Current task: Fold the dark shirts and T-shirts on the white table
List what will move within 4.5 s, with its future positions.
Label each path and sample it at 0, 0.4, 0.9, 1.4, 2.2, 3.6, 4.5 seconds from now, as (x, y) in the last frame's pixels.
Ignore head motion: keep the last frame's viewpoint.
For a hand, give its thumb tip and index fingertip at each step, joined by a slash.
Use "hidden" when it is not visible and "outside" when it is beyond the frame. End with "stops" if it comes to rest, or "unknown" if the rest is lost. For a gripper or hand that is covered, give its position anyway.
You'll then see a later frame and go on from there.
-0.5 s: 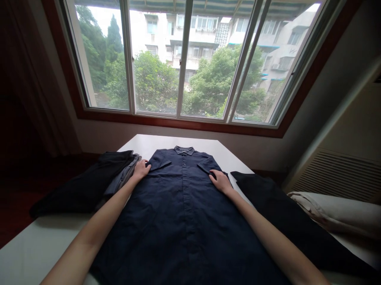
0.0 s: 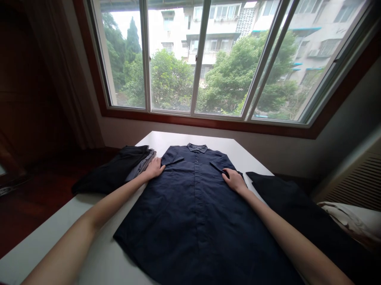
navy button-up shirt: (198, 206) (198, 206) (179, 199) (182, 199) (187, 192) (200, 201) (202, 212)
left hand: (164, 166)/(161, 160) (139, 212)/(145, 195) (117, 233)/(128, 218) (124, 223)/(134, 220) (146, 223)/(147, 227) (184, 271)/(182, 268) outside
right hand: (224, 174)/(223, 169) (202, 165)/(202, 160) (156, 159)/(157, 155) (157, 158)/(157, 157) (161, 160)/(160, 159) (189, 164)/(188, 163) (190, 163)/(191, 162)

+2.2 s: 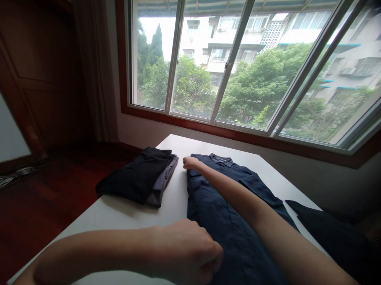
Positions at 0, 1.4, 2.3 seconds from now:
navy button-up shirt: (229, 220) (237, 231) (241, 246)
left hand: (204, 270)/(208, 278) outside outside
right hand: (186, 169)/(184, 167) (217, 179)/(215, 177) (218, 178)/(217, 177)

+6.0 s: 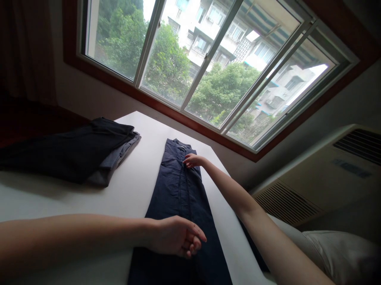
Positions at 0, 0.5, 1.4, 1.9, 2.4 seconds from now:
left hand: (198, 233)/(203, 240) (197, 239)/(203, 242) (203, 267)/(204, 267) (195, 279)/(196, 274) outside/(192, 280)
right hand: (183, 164)/(182, 159) (187, 175)/(184, 166) (214, 284)/(209, 260) unknown

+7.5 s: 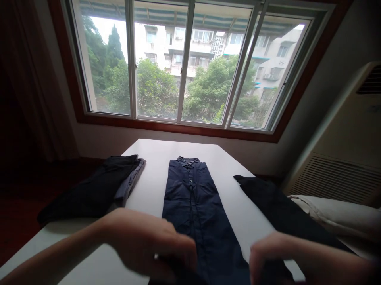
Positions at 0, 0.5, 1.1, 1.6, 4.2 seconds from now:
navy button-up shirt: (195, 212) (197, 175) (199, 180) (198, 179) (270, 201)
left hand: (167, 283)/outside (177, 148)/(179, 141) (179, 191)/(178, 182) (179, 173)/(175, 167) (237, 236)/(227, 210)
right hand: outside/(255, 280) (215, 146)/(214, 136) (212, 192)/(214, 182) (205, 175)/(208, 168) (247, 187)/(244, 180)

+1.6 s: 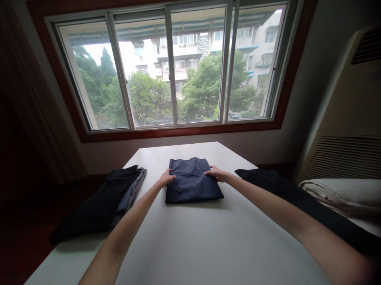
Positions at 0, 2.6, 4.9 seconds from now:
navy button-up shirt: (192, 180) (272, 191) (287, 199)
black T-shirt: (98, 204) (98, 204) (182, 197)
left hand: (178, 177)/(174, 172) (236, 233)/(226, 207) (160, 184)/(155, 177)
right hand: (204, 175)/(207, 167) (248, 180)/(245, 173) (195, 178)/(196, 178)

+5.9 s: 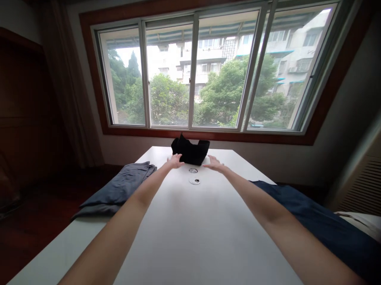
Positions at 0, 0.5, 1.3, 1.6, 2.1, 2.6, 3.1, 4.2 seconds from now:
black T-shirt: (190, 150) (190, 153) (190, 153) (191, 156) (195, 163) (195, 162) (195, 162) (194, 167)
left hand: (184, 163)/(181, 156) (187, 180)/(185, 176) (187, 180)/(188, 177) (188, 179)/(189, 176) (189, 179)/(190, 173) (189, 180)/(191, 174) (188, 180)/(190, 175) (193, 187)/(196, 180)
right hand: (201, 169)/(205, 160) (197, 178)/(199, 174) (195, 158)/(194, 159) unknown

